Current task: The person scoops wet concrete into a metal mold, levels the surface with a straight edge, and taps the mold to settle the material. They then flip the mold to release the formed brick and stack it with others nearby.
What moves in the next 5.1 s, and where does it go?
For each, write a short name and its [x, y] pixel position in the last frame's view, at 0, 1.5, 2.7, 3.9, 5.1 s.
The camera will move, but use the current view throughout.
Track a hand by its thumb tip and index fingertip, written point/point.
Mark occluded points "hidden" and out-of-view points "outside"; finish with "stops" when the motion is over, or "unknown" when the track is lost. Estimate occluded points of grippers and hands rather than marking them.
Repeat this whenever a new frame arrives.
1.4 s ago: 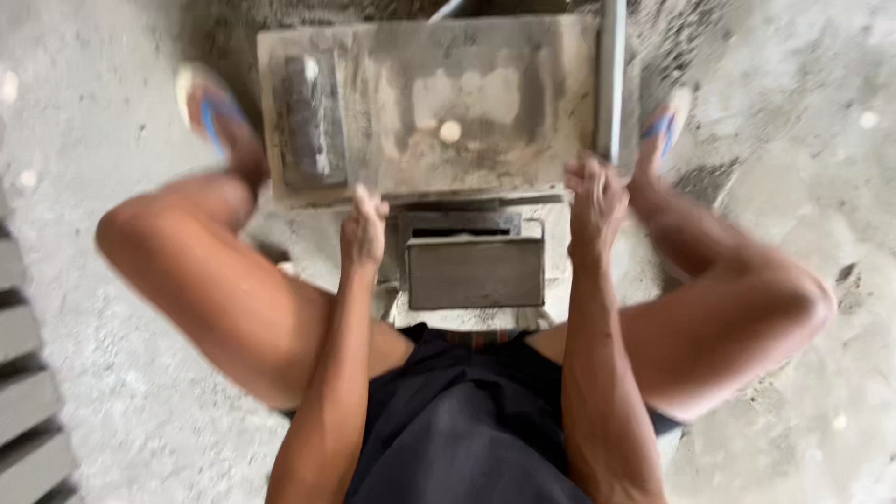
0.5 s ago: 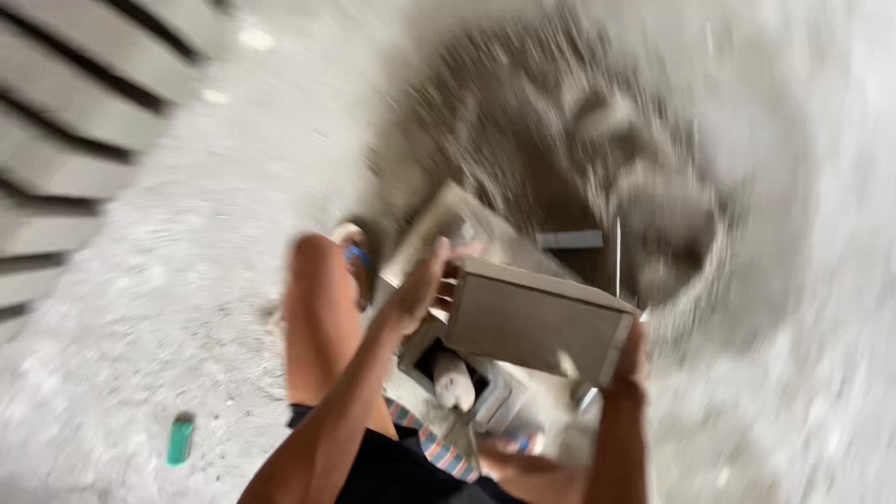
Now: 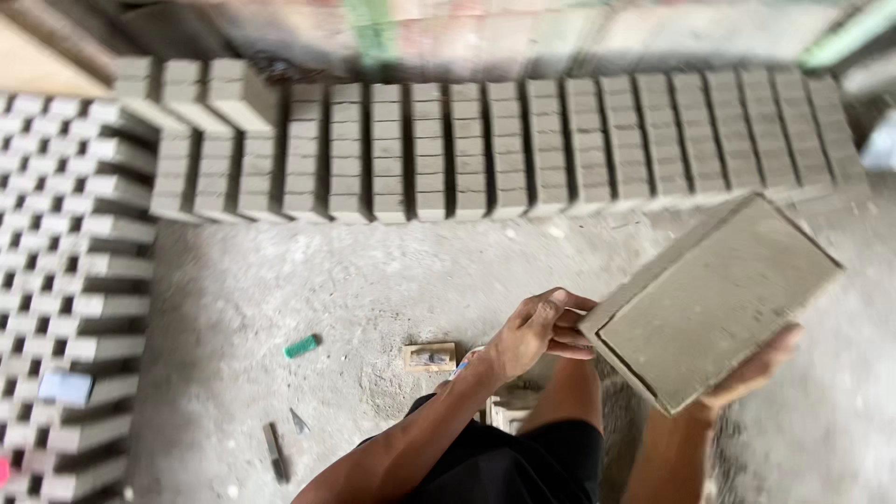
gray concrete brick: [714, 302] [264, 51] [304, 64] [289, 31] hidden
dark rectangular base plate: hidden [263, 80] [309, 87] [357, 193] outside
left hand: [568, 302]/[603, 318] [251, 62]/[263, 61] [292, 66]/[311, 75] [329, 172]/[340, 165] outside
right hand: [749, 353]/[799, 353] [308, 87]/[313, 81] [322, 65]/[312, 76] [378, 208]/[401, 214] outside

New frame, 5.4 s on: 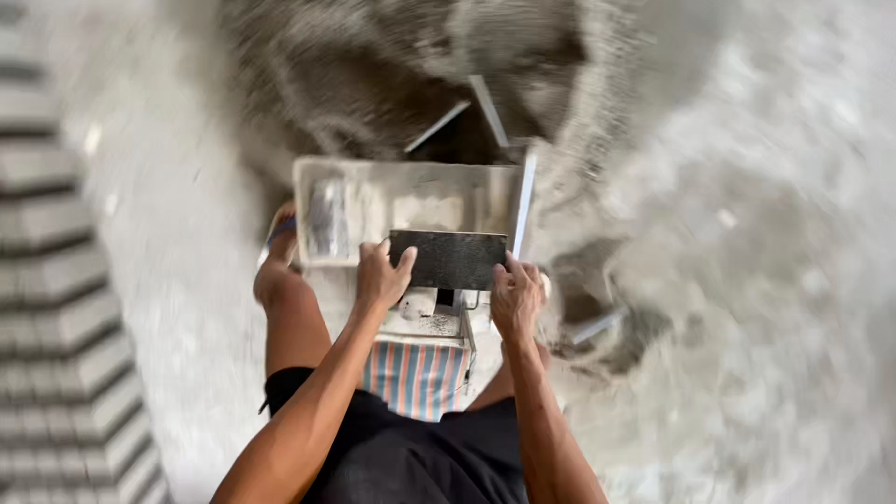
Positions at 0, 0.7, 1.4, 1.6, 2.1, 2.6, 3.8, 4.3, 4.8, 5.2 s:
dark rectangular base plate: [448, 259] [438, 213] [436, 222] stops
metal brick mold with handles: [434, 301] [434, 301] [434, 301] [434, 301] [429, 313] [441, 218] hidden [444, 209] stops
flat scraper board: [437, 126] [437, 126] [437, 126] [437, 126] [437, 126] [437, 126] outside [406, 82] [406, 73] [404, 121]
flat scraper board: [487, 111] [487, 111] [487, 111] [487, 111] [487, 111] [487, 111] outside [477, 64] [494, 102] [503, 128]
left hand: [413, 249]/[393, 246] [418, 225]/[396, 205] [378, 287]/[382, 278] [378, 271]/[366, 276] [353, 286]/[356, 299] [356, 197]/[363, 207] outside [408, 95]/[409, 90] [402, 104]/[402, 91] [395, 156]/[396, 142]
right hand: [502, 269]/[509, 257] [467, 225]/[482, 211] [470, 314]/[474, 298] [479, 289]/[489, 280] [497, 302]/[492, 313] [518, 215]/[507, 220] outside [474, 86]/[475, 90] [493, 117]/[492, 103] [502, 161]/[510, 141]

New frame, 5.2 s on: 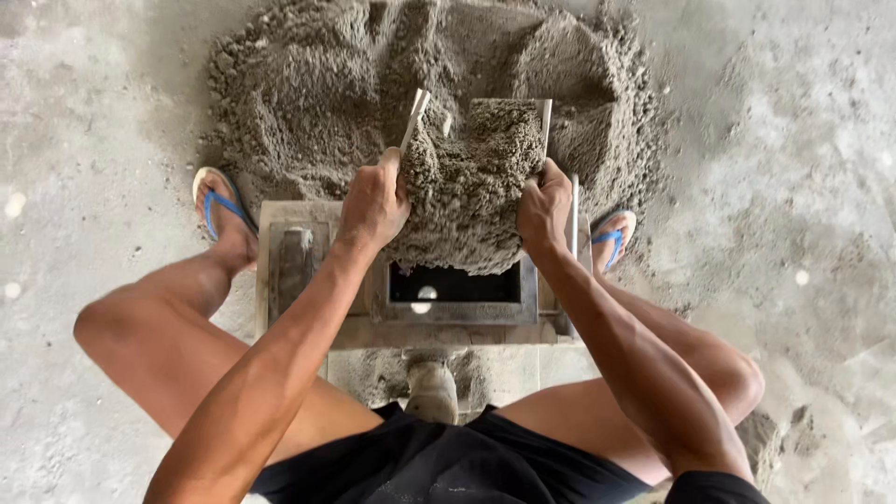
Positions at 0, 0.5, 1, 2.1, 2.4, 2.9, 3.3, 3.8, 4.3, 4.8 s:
flat scraper board: [410, 137] [432, 176] [456, 250] [361, 189] [397, 225] [410, 216] [470, 251] [413, 224] [461, 243] [322, 273]
flat scraper board: [539, 140] [540, 183] [481, 283] [425, 188] [445, 260] [524, 228] [461, 289] [472, 250] [486, 355] [580, 306]
left hand: [400, 183]/[400, 168] [415, 188]/[411, 193] [431, 255]/[437, 256] [369, 235]/[358, 228] [396, 279]/[383, 254] [403, 270]/[393, 254] [433, 265]/[463, 259] [406, 278]/[395, 260] [430, 259]/[450, 246] [318, 295]/[312, 280]
right hand: [535, 194]/[540, 172] [562, 211]/[547, 217] [521, 294]/[514, 297] [455, 195]/[446, 186] [485, 260]/[458, 260] [560, 291]/[543, 251] [516, 293]/[493, 292] [516, 255]/[492, 252] [526, 325]/[511, 330] [594, 318]/[595, 336]

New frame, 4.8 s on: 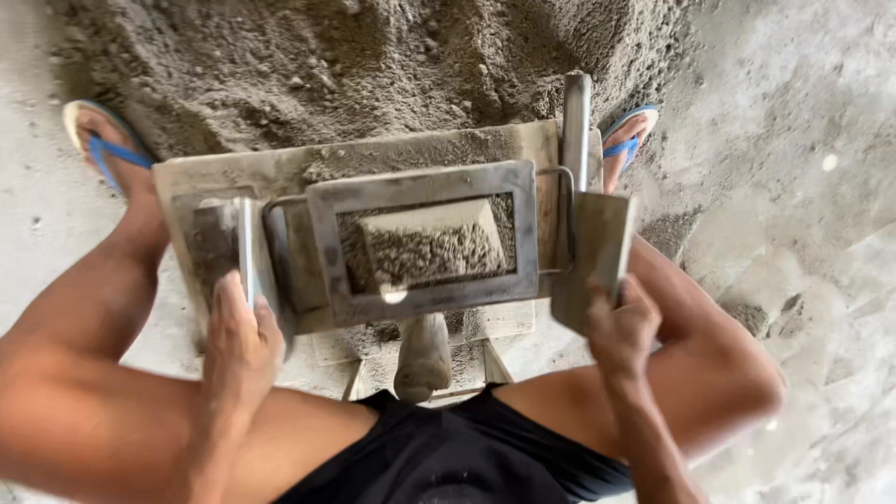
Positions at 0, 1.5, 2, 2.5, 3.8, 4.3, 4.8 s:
flat scraper board: [252, 266] [404, 64] stops
flat scraper board: [595, 263] [485, 38] stops
wooden tamper block with handle: hidden [222, 387] [154, 371] [400, 247] [442, 181] stops
steel pipe: [575, 154] [575, 154] [575, 154] [575, 154] [501, 302] [481, 316] [485, 307]
left hand: [255, 297]/[241, 274] [250, 375]/[209, 377] [157, 402]/[102, 385] [457, 311]/[411, 237] [396, 294]/[380, 195] [387, 291]/[373, 202] [400, 301]/[376, 205]
right hand: [612, 280]/[613, 303] [41, 448]/[93, 418] outside [602, 174]/[613, 163] [483, 297]/[481, 313] [472, 307]/[460, 328] [472, 296]/[464, 310]

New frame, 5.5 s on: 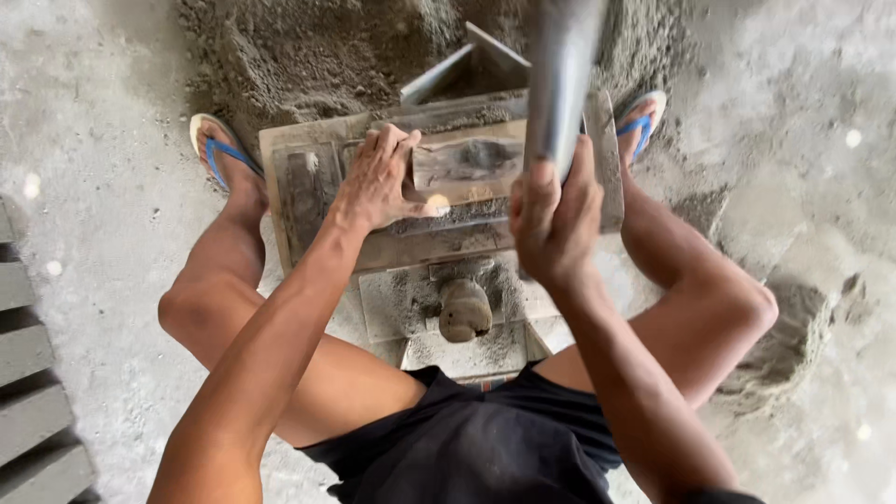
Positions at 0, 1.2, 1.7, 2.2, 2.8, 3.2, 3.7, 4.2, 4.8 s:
wooden tamper block with handle: [465, 165] [463, 175] [399, 114] [265, 314] [281, 332] stops
steel pipe: [560, 98] [565, 135] [562, 150] stops
wide metal straight edge: hidden [776, 288] [776, 288] [776, 288] [776, 288] [776, 288] [776, 288] [771, 334] [683, 326]
left hand: [435, 225]/[415, 145] [497, 192]/[477, 146] [402, 167]/[379, 114] [233, 358]/[196, 350] [219, 164]/[213, 144] [426, 185]/[403, 135] [731, 151]/[731, 106] [795, 286]/[766, 273] [797, 271]/[757, 255]
right hand: [491, 175]/[485, 215] [562, 165]/[549, 153] [441, 155]/[398, 122] [220, 360]/[193, 334] [332, 188]/[324, 163] [453, 145]/[441, 111] [813, 252]/[827, 242] [749, 343]/[752, 349] [680, 324]/[672, 326]

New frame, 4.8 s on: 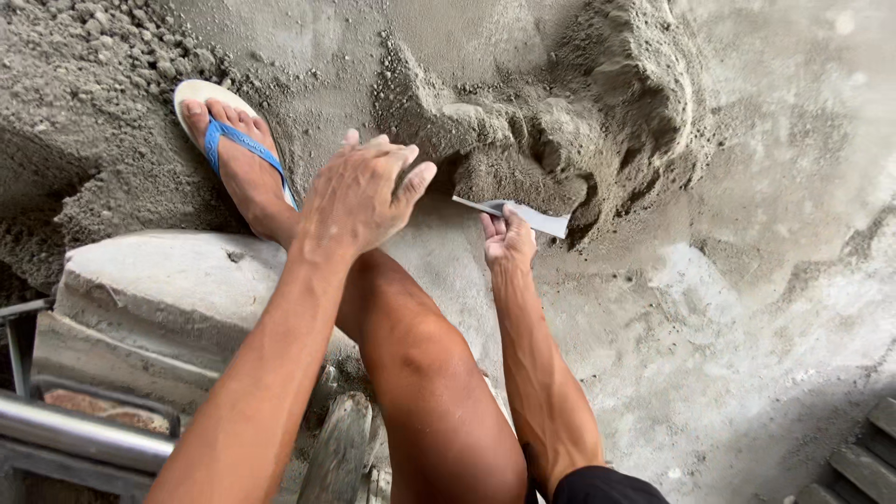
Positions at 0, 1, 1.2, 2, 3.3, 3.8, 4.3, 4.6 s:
wide metal straight edge: [512, 210] outside outside outside outside [37, 375] [514, 149] [347, 182]
left hand: [437, 171]/[414, 162] outside outside outside outside outside [423, 216]/[405, 209] [261, 285]/[254, 251]
right hand: [507, 214]/[509, 216] outside outside outside outside [79, 403]/[78, 305] [567, 133]/[552, 97] [379, 154]/[385, 121]

